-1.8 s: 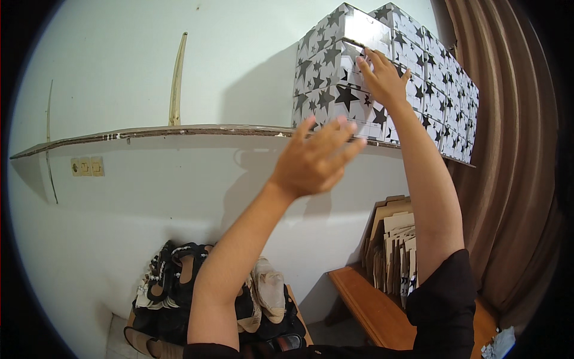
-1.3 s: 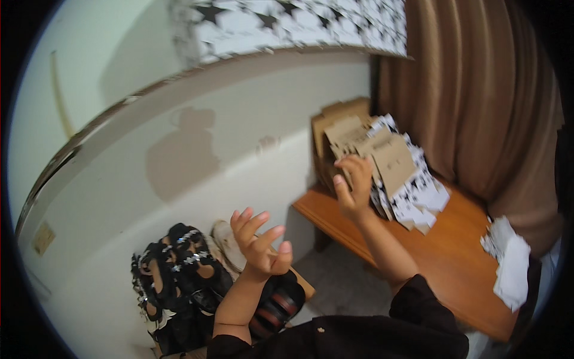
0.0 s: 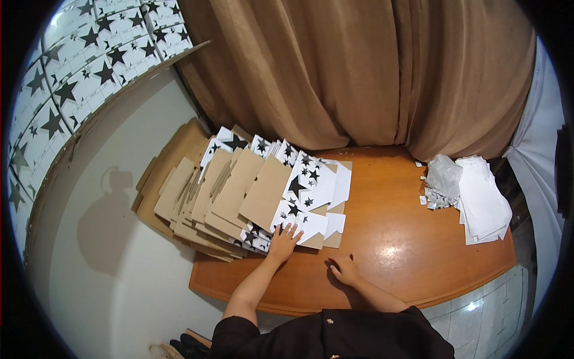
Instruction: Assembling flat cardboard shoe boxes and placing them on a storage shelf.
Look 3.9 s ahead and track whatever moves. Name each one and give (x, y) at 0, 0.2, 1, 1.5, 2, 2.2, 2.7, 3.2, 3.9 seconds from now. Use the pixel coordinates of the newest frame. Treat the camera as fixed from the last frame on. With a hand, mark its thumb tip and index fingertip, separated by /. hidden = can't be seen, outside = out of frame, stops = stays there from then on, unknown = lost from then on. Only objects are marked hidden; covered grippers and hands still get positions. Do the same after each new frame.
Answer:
star-patterned cardboard shoe box: (291, 197) (280, 188) (385, 236) (385, 235) (361, 270) (370, 262) (377, 278) (380, 274) (384, 275)
left hand: (293, 240)/(300, 230) (282, 218)/(287, 211) (293, 232)/(303, 220) (306, 225)/(323, 219) (305, 235)/(312, 233) (310, 239)/(314, 237) (344, 248)/(342, 243) (324, 232)/(322, 223) (374, 307)/(388, 292)
right hand: (333, 269)/(332, 259) (357, 257)/(358, 250) (465, 254)/(458, 239) (441, 266)/(445, 243) (428, 280)/(426, 251) (445, 277)/(442, 243) (429, 281)/(421, 277) (425, 276)/(447, 267) (433, 296)/(438, 279)

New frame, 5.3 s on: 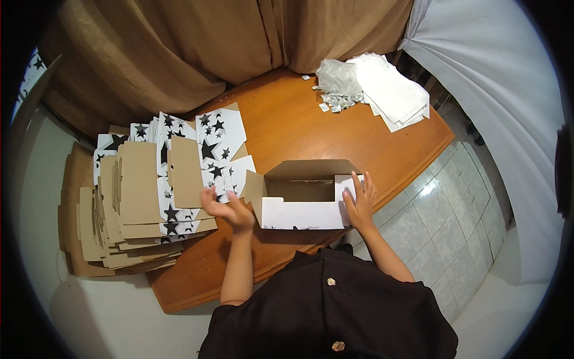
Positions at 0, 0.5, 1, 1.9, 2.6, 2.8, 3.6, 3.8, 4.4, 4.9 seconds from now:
star-patterned cardboard shoe box: (307, 197) (310, 197) (312, 200) (314, 156) (318, 180) (320, 179) (322, 178) (322, 179) (322, 162) (331, 141)
left hand: (242, 191)/(213, 187) (282, 197)/(259, 176) (283, 192)/(262, 177) (228, 165)/(240, 149) (278, 216)/(278, 197) (279, 215)/(285, 202) (317, 217)/(319, 195) (319, 220)/(319, 198) (340, 199)/(327, 180) (349, 152)/(339, 152)
right hand: (347, 194)/(356, 173) (345, 192)/(354, 173) (342, 196)/(351, 180) (401, 156)/(387, 155) (364, 205)/(365, 189) (368, 208)/(365, 192) (339, 216)/(338, 205) (343, 208)/(340, 190) (373, 146)/(367, 133) (396, 122)/(395, 120)

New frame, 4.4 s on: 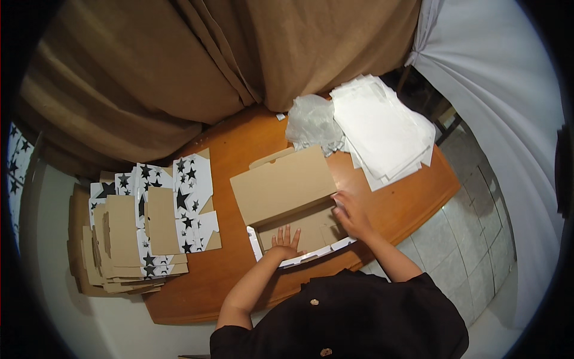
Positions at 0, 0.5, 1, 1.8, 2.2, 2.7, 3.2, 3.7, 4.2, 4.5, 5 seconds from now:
white tissue paper sheet: (383, 127) (388, 126) (351, 191) (291, 216) (295, 214) (304, 226) stops
left hand: (306, 255)/(299, 232) (308, 221)/(303, 215) (324, 207)/(321, 209) (271, 250)/(268, 247) (314, 234)/(322, 219) (319, 239)/(327, 223) (310, 237)/(313, 234) (299, 250)/(312, 227) (301, 247)/(309, 235) (300, 252)/(301, 247) (303, 223)/(303, 211)
right hand: (340, 212)/(336, 197) (382, 174)/(381, 171) (338, 243)/(338, 238) (332, 255)/(327, 254) (333, 259)/(330, 257) (328, 255)/(329, 252) (348, 208)/(347, 203) (329, 161)/(329, 150) (338, 162)/(337, 162) (342, 165)/(341, 164) (350, 164)/(350, 160)

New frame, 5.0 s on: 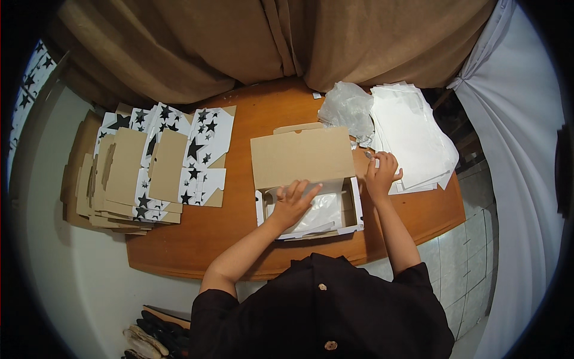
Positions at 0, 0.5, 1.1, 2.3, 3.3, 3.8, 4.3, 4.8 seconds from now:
star-patterned cardboard shoe box: (306, 183) (306, 183) (307, 186) (308, 204) (307, 193) stops
small silica gel packet: (374, 161) (326, 190) (300, 218) hidden hidden hidden hidden hidden
left hand: (312, 205)/(317, 192) (296, 222)/(296, 219) (294, 245)/(295, 232) (299, 250)/(304, 243) (288, 226)/(289, 216) (289, 225)/(289, 215) unknown
right hand: (374, 162)/(375, 157) (336, 193)/(336, 190) (343, 178)/(352, 158) (331, 232)/(343, 213) (338, 217)/(342, 203) (315, 231)/(312, 226) stops

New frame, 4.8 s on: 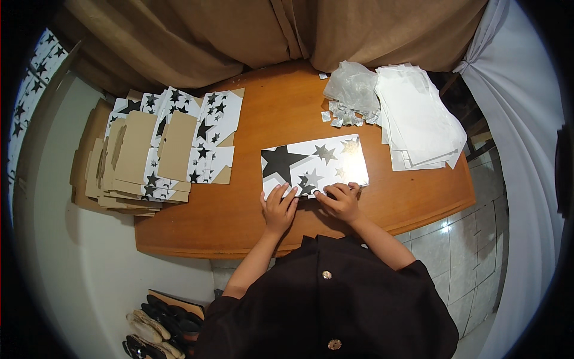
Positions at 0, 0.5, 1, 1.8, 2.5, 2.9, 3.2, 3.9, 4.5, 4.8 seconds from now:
star-patterned cardboard shoe box: (314, 167) (312, 162) (312, 163) (280, 177) (213, 240) (69, 301) hidden hidden hidden hidden
right hand: (323, 204)/(318, 195) (320, 191)/(319, 177) (321, 184)/(325, 166) (326, 170)/(322, 157) (242, 273)/(271, 239) (142, 325)/(119, 304) unknown

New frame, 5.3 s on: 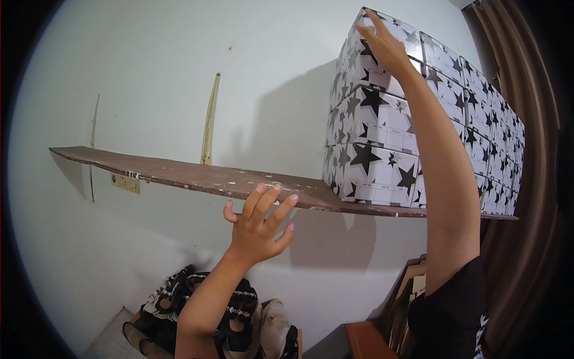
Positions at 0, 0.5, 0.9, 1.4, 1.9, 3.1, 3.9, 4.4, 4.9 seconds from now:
left hand: (289, 226)/(295, 199) (295, 310)/(275, 294) outside outside outside unknown
right hand: (359, 28)/(366, 20) (372, 300)/(377, 284) outside outside outside unknown

